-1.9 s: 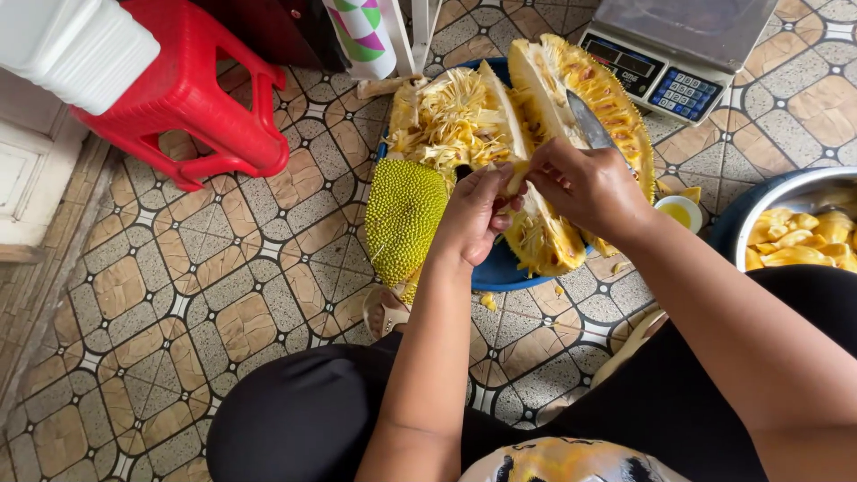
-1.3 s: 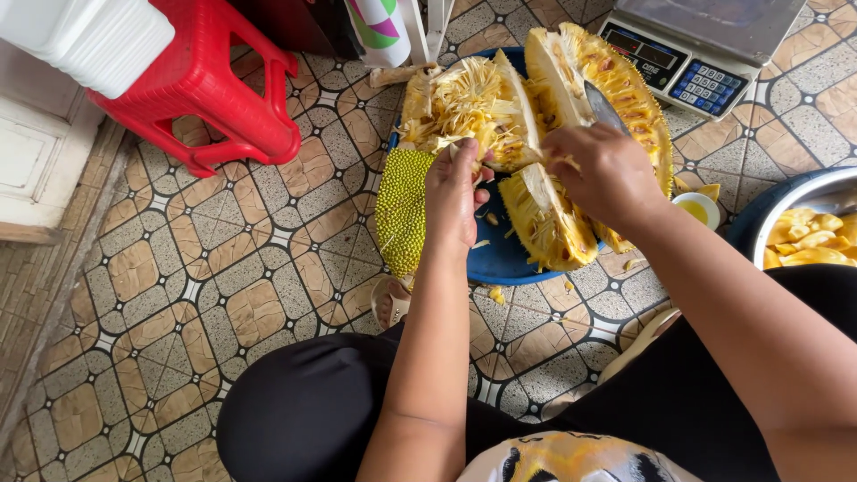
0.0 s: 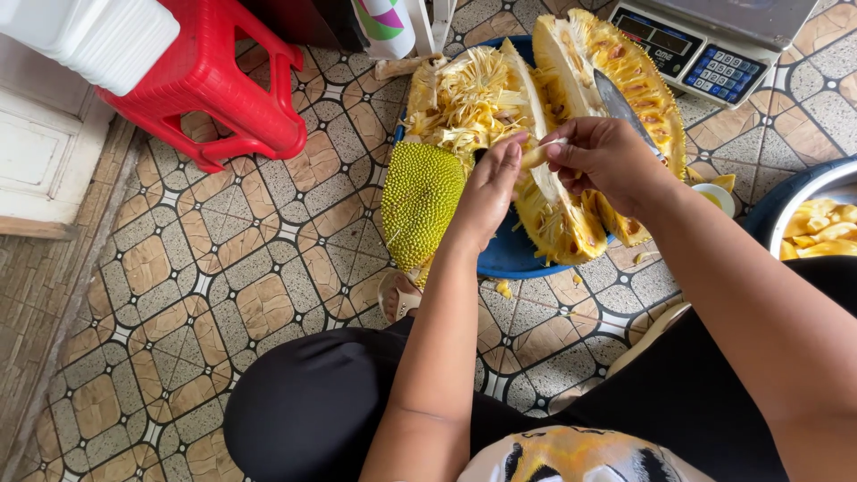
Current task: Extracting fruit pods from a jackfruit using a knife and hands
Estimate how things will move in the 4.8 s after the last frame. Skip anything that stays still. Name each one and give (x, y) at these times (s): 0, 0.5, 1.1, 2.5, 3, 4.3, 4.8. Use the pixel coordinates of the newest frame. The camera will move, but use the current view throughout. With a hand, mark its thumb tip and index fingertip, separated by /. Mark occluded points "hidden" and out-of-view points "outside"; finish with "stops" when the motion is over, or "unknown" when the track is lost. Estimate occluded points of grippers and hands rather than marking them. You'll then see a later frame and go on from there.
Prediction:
yellow jackfruit pod: (532, 155) (540, 151) (522, 162) (531, 146) (529, 167) (521, 154) (496, 145)
left hand: (518, 140)/(528, 133) (532, 148)/(552, 163) (522, 150)/(535, 161) (528, 157)/(540, 153) (526, 167)/(542, 177) (514, 158)/(529, 153) (484, 149)/(499, 146)
right hand: (544, 151)/(548, 146) (548, 135)/(564, 133) (523, 165)/(528, 170) (544, 143)/(548, 144) (535, 165)/(546, 156) (532, 160)/(548, 164) (535, 161)/(535, 154)

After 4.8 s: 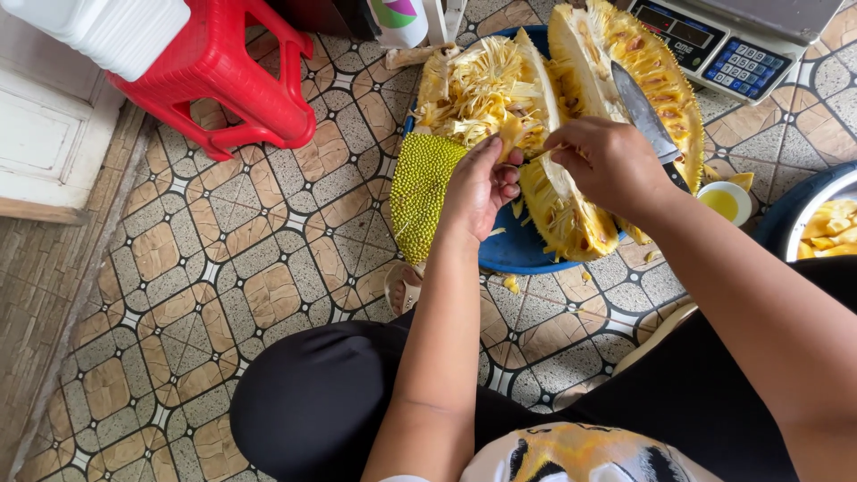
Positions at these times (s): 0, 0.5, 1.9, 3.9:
yellow jackfruit pod: (510, 137) (522, 139) outside hidden
small white cup of oil: (723, 205) (723, 205) (723, 205) (622, 296)
left hand: (499, 140)/(514, 137) (506, 146)/(521, 146) (667, 133)/(662, 124) (592, 309)/(580, 316)
right hand: (551, 154)/(550, 146) (542, 145)/(541, 133) outside unknown

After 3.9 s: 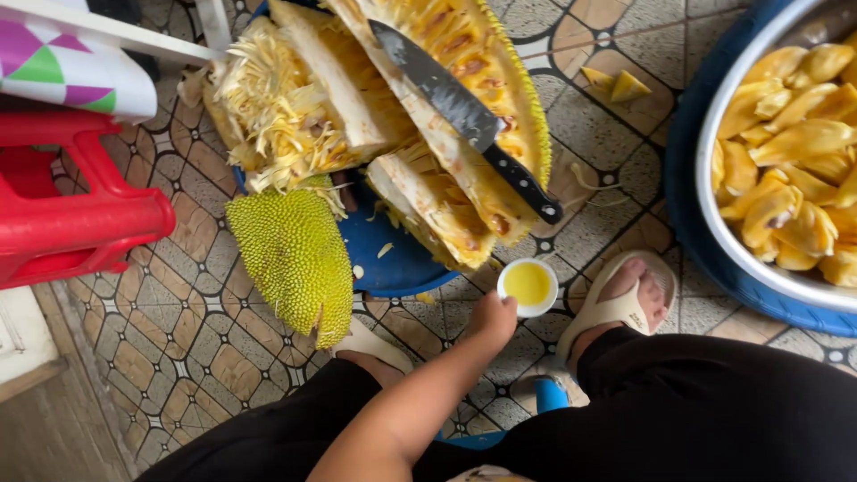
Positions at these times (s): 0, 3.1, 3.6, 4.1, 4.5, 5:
black-handled knife: (469, 123) (469, 123) (469, 123) (469, 123) (465, 110) (443, 256)
small white cup of oil: (528, 285) (477, 311) stops
round blue plastic lid: (710, 268) (791, 269) (534, 289) stops
small jackfruit wedge: (431, 208) (431, 208) (431, 208) (431, 208) (413, 213) (429, 213)
pale jackfruit core strip: (408, 198) (408, 198) (408, 198) (408, 198) (379, 185) (405, 180)
left hand: (509, 299)/(505, 303) (380, 268)/(386, 264) (361, 240)/(368, 243) (379, 226)/(379, 221) (362, 202)/(351, 196) (382, 179)/(363, 164)

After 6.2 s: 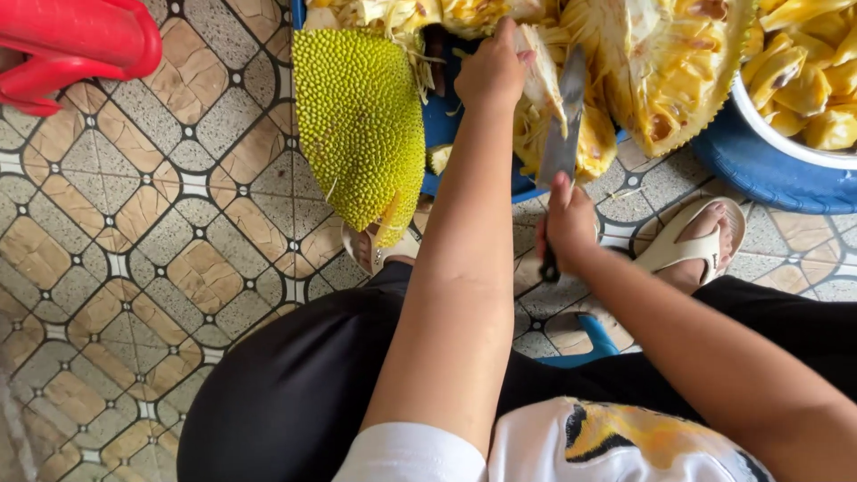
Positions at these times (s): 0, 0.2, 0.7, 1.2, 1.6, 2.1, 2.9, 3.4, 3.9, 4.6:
black-handled knife: (560, 158) (563, 174) (554, 179) (545, 128) (537, 160) (539, 162) (536, 165) (527, 144) (517, 151) (499, 168)
pale jackfruit core strip: (538, 74) (542, 74) (536, 74) (531, 79) (527, 77) (536, 64) (529, 71) (519, 78) (518, 70) (512, 66)
left hand: (524, 49)/(512, 38) (508, 32)/(517, 36) (518, 51)/(508, 39) (517, 54)/(500, 39) (517, 56)/(497, 42) (544, 64)/(495, 23) (532, 70)/(493, 32) (525, 72)/(485, 35) (530, 68)/(487, 32) (520, 68)/(484, 34)
right hand: (563, 180)/(552, 202) (564, 188)/(553, 214) (553, 195)/(547, 223) (541, 153)/(530, 179) (534, 178)/(528, 203) (530, 206)/(539, 194) (530, 204)/(532, 200) (511, 186)/(515, 185) (496, 182)/(500, 184) (480, 200)/(483, 203)

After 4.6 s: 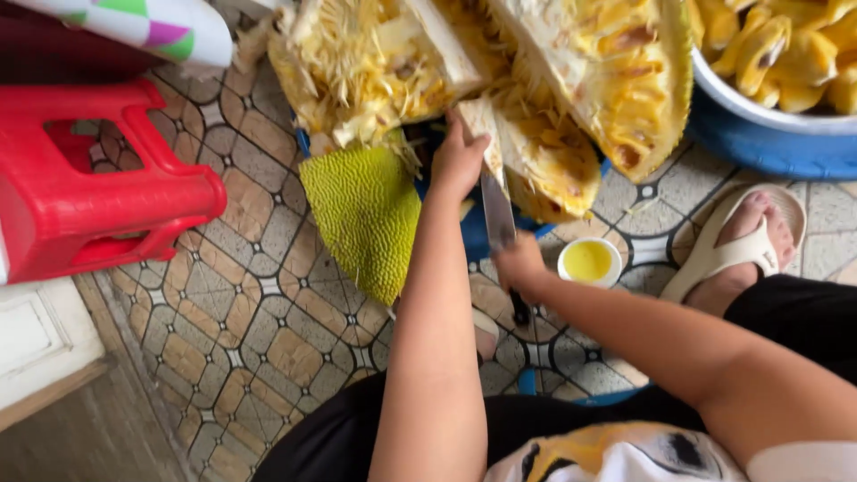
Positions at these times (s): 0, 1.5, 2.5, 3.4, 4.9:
black-handled knife: (501, 221) (547, 193) (539, 165) (501, 203) (496, 211)
small jackfruit wedge: (544, 158) (553, 163) (541, 164) (541, 164) (521, 160)
pale jackfruit core strip: (483, 134) (494, 125) (467, 144) (449, 184) (456, 178)
left hand: (487, 137)/(452, 114) (506, 145)/(461, 101) (486, 154)/(461, 118) (466, 175)/(437, 153) (458, 189)/(441, 171)
right hand: (490, 255)/(494, 257) (540, 235)/(554, 223) (554, 169)/(559, 187) (526, 215)/(529, 222) (470, 162)/(471, 154)

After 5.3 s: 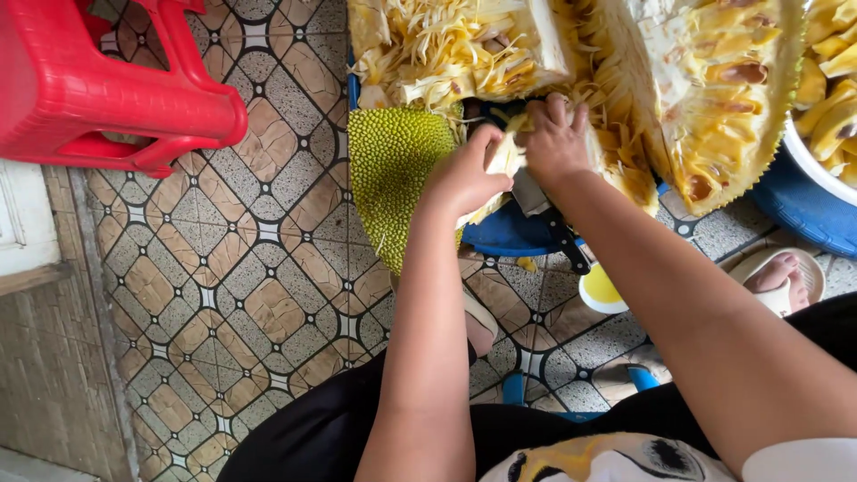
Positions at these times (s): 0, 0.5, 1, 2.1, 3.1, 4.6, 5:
black-handled knife: (538, 204) (538, 204) (508, 162) (631, 167) (606, 168) (621, 176) (617, 206)
small jackfruit wedge: (596, 158) (566, 157) (566, 157) (555, 155) (554, 154) (557, 158) (563, 159)
pale jackfruit core strip: (498, 171) (491, 144) (497, 179) (504, 191) stops
left hand: (512, 182)/(500, 139) (496, 164)/(480, 142) (503, 185)/(493, 172) (583, 187)/(587, 158) (568, 201)/(588, 176) (560, 214)/(586, 180) (563, 212)/(586, 180)
right hand: (529, 140)/(532, 139) (579, 219)/(564, 222) (536, 219)/(537, 215) (649, 213)/(667, 183) (644, 203)/(645, 189) (667, 205)/(671, 195) (705, 274)/(695, 251)

